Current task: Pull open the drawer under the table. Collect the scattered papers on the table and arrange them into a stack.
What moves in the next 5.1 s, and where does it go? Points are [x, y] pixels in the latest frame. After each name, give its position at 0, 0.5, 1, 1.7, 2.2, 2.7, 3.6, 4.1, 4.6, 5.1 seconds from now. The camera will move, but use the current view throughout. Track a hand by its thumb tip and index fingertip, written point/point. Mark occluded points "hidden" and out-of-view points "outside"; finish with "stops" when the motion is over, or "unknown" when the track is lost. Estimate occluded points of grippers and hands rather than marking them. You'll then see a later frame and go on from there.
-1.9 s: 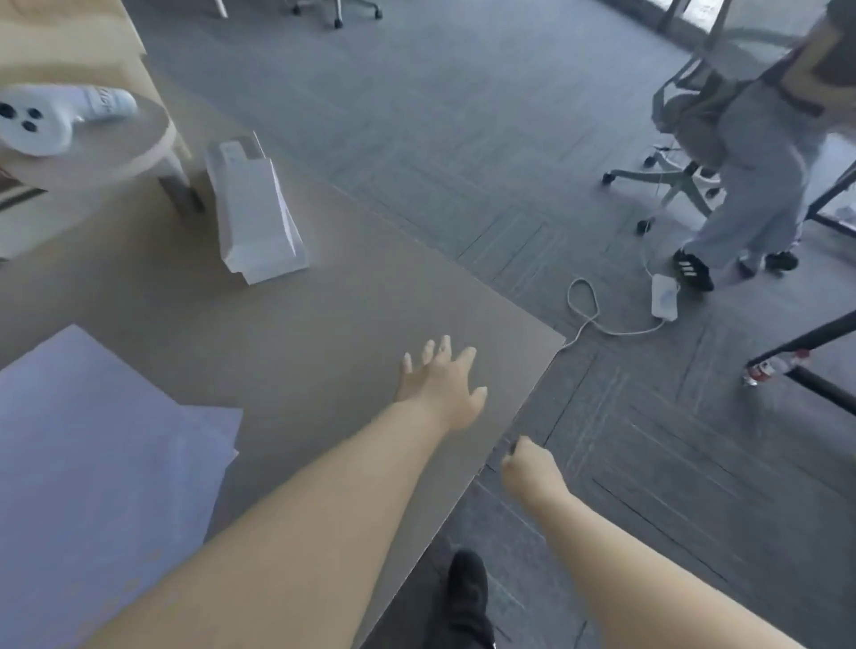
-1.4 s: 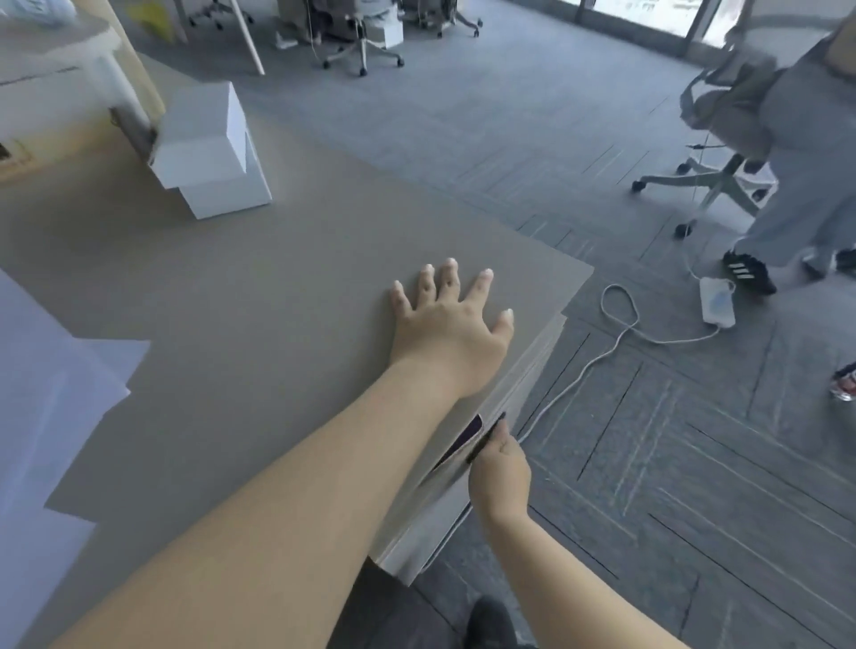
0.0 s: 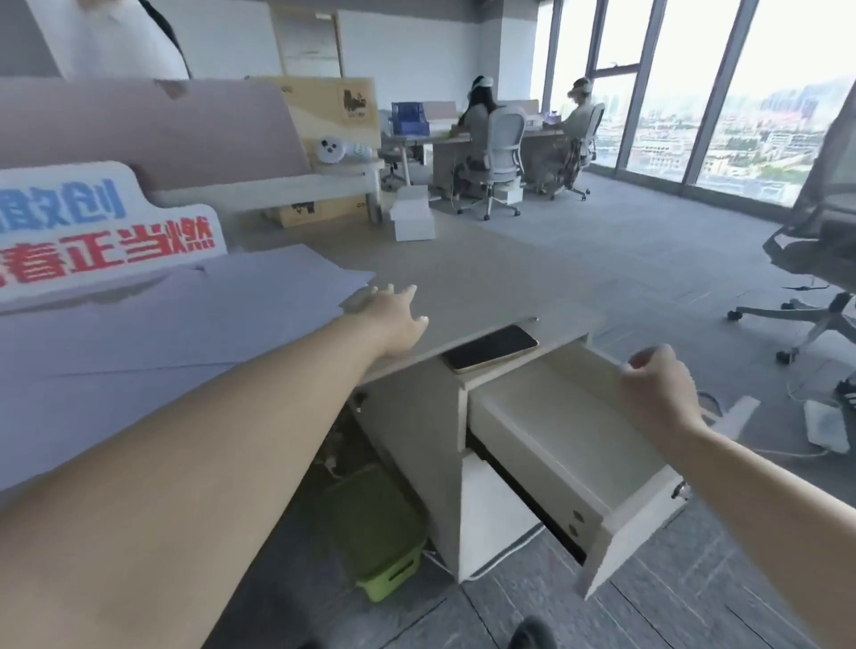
stack of white paper sheets: [254, 301] [254, 301] [269, 329] [268, 354] [269, 353] [281, 345] [272, 351] [280, 343] [280, 334] [268, 337]
left hand: [423, 314]/[407, 280] [208, 336]/[205, 359] [138, 336]/[116, 328] [76, 343]/[39, 351] [104, 345]/[69, 338] [115, 335]/[78, 317] [111, 331]/[86, 322] [80, 341]/[46, 336] [90, 364]/[96, 337] [79, 352]/[31, 344]
right hand: [624, 366]/[622, 369] [336, 322]/[356, 309] [270, 312]/[286, 321] [278, 308]/[295, 301] [310, 292]/[315, 299] [296, 296]/[311, 289] [282, 299]/[292, 309] [312, 310]/[317, 317] [338, 306]/[345, 312] [324, 308]/[325, 311]

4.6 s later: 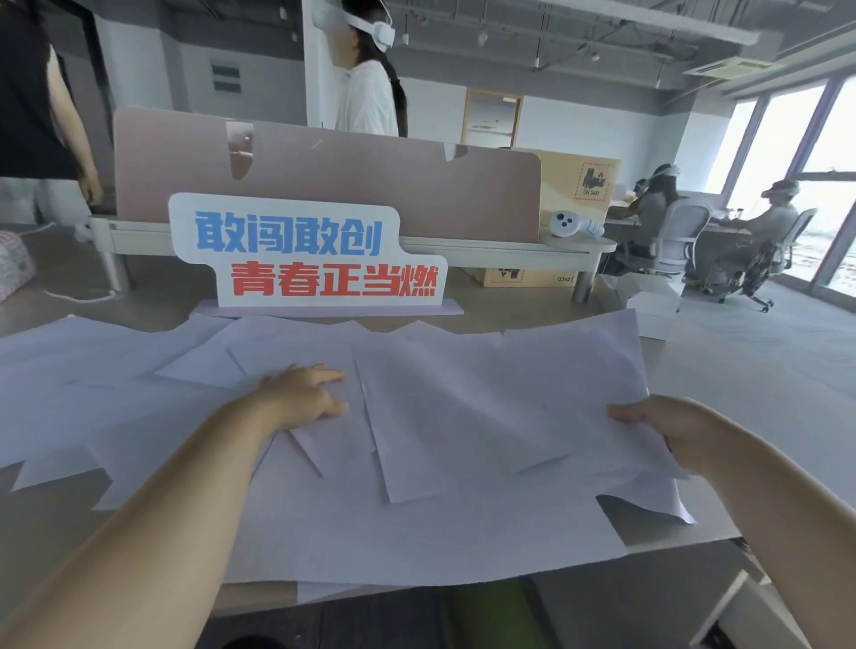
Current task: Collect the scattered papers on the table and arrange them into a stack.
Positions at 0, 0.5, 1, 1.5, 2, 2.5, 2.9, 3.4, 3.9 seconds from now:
stack of white paper sheets: [488, 408] [474, 406] [469, 428] [456, 432] [503, 428] [494, 431] [485, 423] [506, 422] [493, 428]
left hand: [344, 400]/[346, 370] [337, 385]/[294, 362] [359, 376]/[346, 365] [361, 368]/[333, 357] [353, 352]/[324, 331] [400, 386]/[404, 369] [346, 358]/[317, 338] [385, 379]/[380, 382] [392, 391]/[363, 350]
right hand: [605, 414]/[599, 418] [584, 409]/[572, 409] [533, 395]/[522, 396] [506, 356]/[501, 379] [536, 376]/[521, 361] [514, 384]/[504, 384] [523, 379]/[515, 378] [539, 360]/[530, 366] [520, 394]/[512, 392]

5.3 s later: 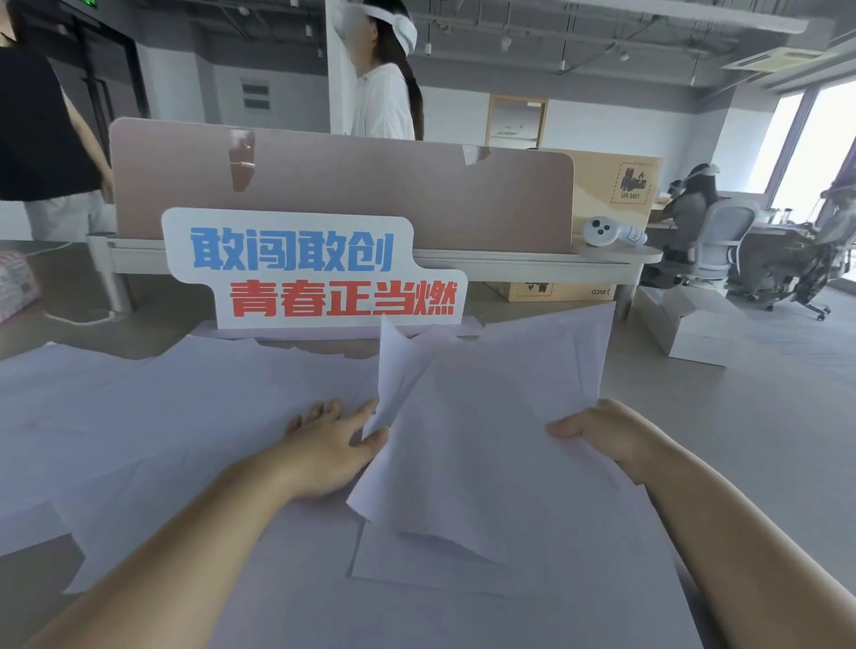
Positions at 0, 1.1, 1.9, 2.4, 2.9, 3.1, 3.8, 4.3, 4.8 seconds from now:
stack of white paper sheets: [508, 455] [544, 463] [531, 530] [584, 474] [650, 557] [565, 579] [559, 524] [703, 472] [697, 413]
left hand: [388, 425]/[376, 391] [336, 421]/[303, 413] [408, 487]/[399, 426] [365, 433]/[344, 400] [383, 439]/[348, 406] [399, 442]/[366, 406] [379, 422]/[367, 402] [335, 426]/[350, 421] [366, 356]/[401, 362]
right hand: [551, 434]/[543, 430] [613, 484]/[602, 454] [568, 463]/[560, 458] [626, 479]/[623, 466] [717, 506]/[695, 496] [626, 510]/[602, 499] [624, 501]/[615, 484] [820, 478]/[802, 467] [821, 424]/[766, 393]

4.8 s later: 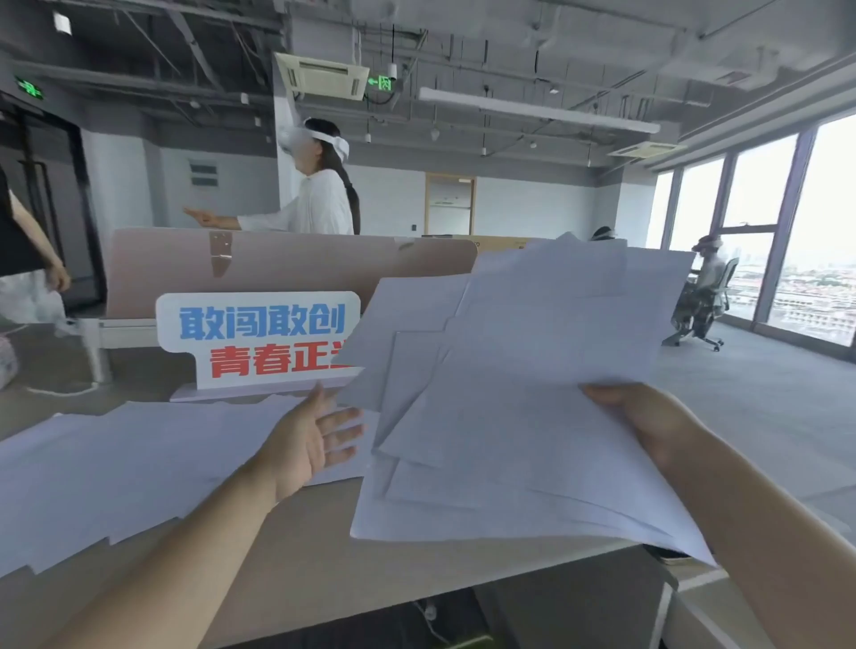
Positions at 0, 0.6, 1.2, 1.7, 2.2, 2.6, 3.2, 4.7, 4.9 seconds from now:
stack of white paper sheets: [528, 401] [402, 438] [379, 458] [369, 450] [359, 468] [350, 469] [367, 470] [346, 474] [347, 477]
left hand: [331, 385]/[354, 389] [204, 412]/[218, 404] [228, 415]/[235, 415] [244, 442]/[257, 437] [244, 385]/[248, 399] [268, 418]/[274, 413] [279, 424]/[286, 435] [251, 452]/[258, 448] [247, 457]/[253, 451]
right hand: [577, 397]/[564, 387] [435, 418]/[430, 410] [414, 423]/[404, 423] [417, 414]/[411, 409] [400, 425]/[390, 416] [387, 425]/[385, 435] [392, 424]/[389, 437] [420, 410]/[420, 420] [419, 420]/[414, 420]

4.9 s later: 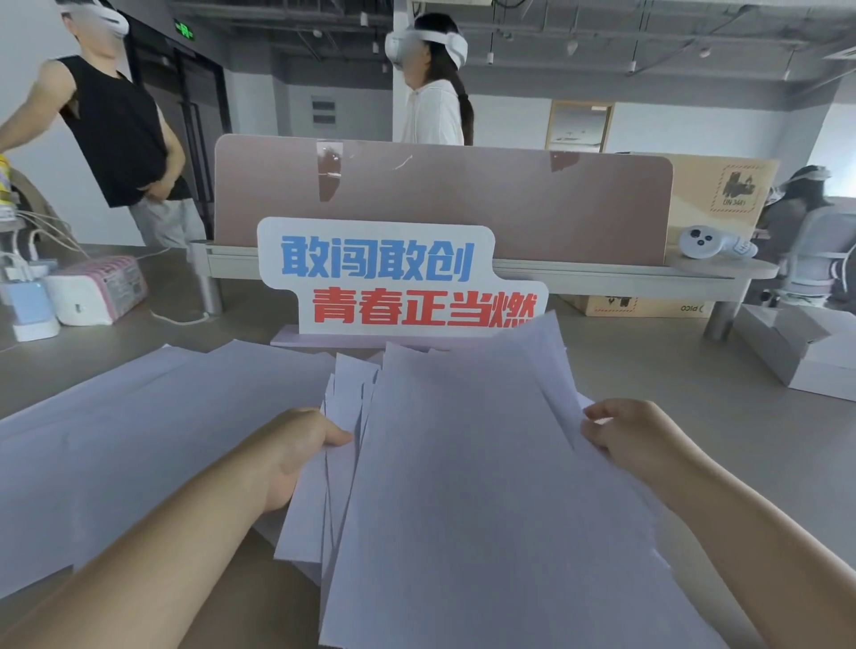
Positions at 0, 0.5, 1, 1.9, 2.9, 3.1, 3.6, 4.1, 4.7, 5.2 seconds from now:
stack of white paper sheets: [475, 495] [473, 495] [483, 495] [493, 477] [510, 514] [485, 527] [457, 551] [418, 489] [392, 488] [408, 481]
left hand: [345, 441]/[353, 431] [367, 412]/[369, 418] [342, 392]/[330, 402] [310, 353]/[288, 402] [242, 366]/[250, 374] [271, 475]/[275, 459] [250, 556]/[280, 523] [342, 449]/[333, 431] [316, 432]/[308, 414] [317, 448]/[312, 425]
right hand: [585, 429]/[578, 428] [549, 426]/[551, 446] [567, 453]/[546, 450] [575, 435]/[557, 430] [589, 466]/[575, 462] [574, 482]/[562, 477] [552, 488]/[548, 480] [520, 419]/[516, 431] [539, 416]/[533, 396] [563, 395]/[558, 390]

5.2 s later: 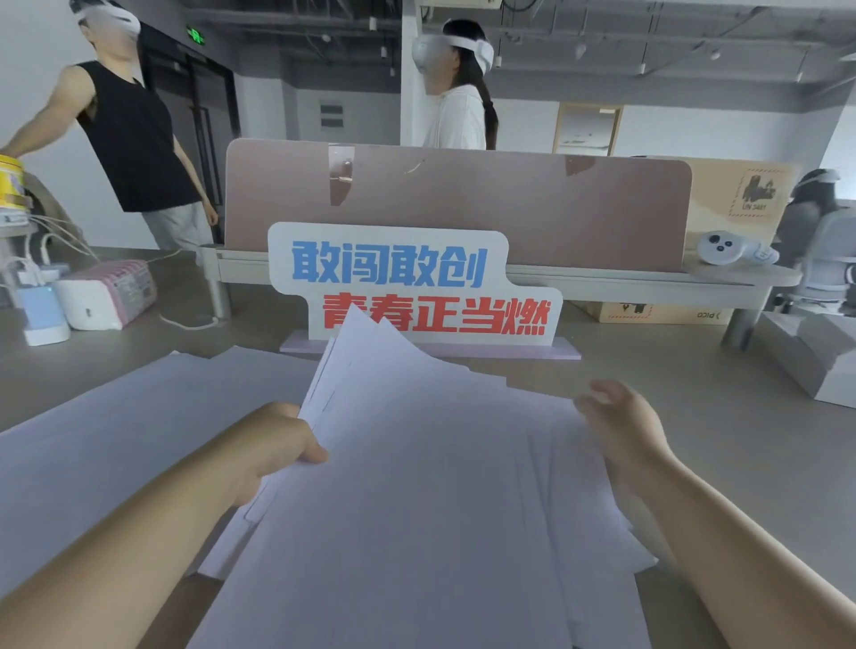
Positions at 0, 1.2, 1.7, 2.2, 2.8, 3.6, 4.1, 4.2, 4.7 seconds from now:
stack of white paper sheets: [421, 495] [482, 446] [510, 474] [503, 494] [544, 480] [500, 495] [470, 524] [457, 524] [482, 438]
loose white paper sheets: [127, 435] [127, 435] [127, 435] [157, 457] [181, 445] [236, 460] [244, 451] [239, 451] [213, 457]
left hand: [328, 461]/[323, 436] [391, 408]/[406, 411] [334, 430]/[288, 405] [349, 437]/[320, 421] [340, 453]/[325, 414] [372, 459]/[351, 409] [373, 446]/[347, 409] [374, 442]/[345, 409] [340, 371]/[287, 343]
right hand: [582, 407]/[576, 402] [561, 392]/[531, 388] [556, 430]/[547, 421] [566, 430]/[555, 427] [603, 429]/[585, 423] [556, 437]/[544, 426] [521, 445]/[510, 445] [517, 470]/[503, 464] [548, 396]/[532, 385]

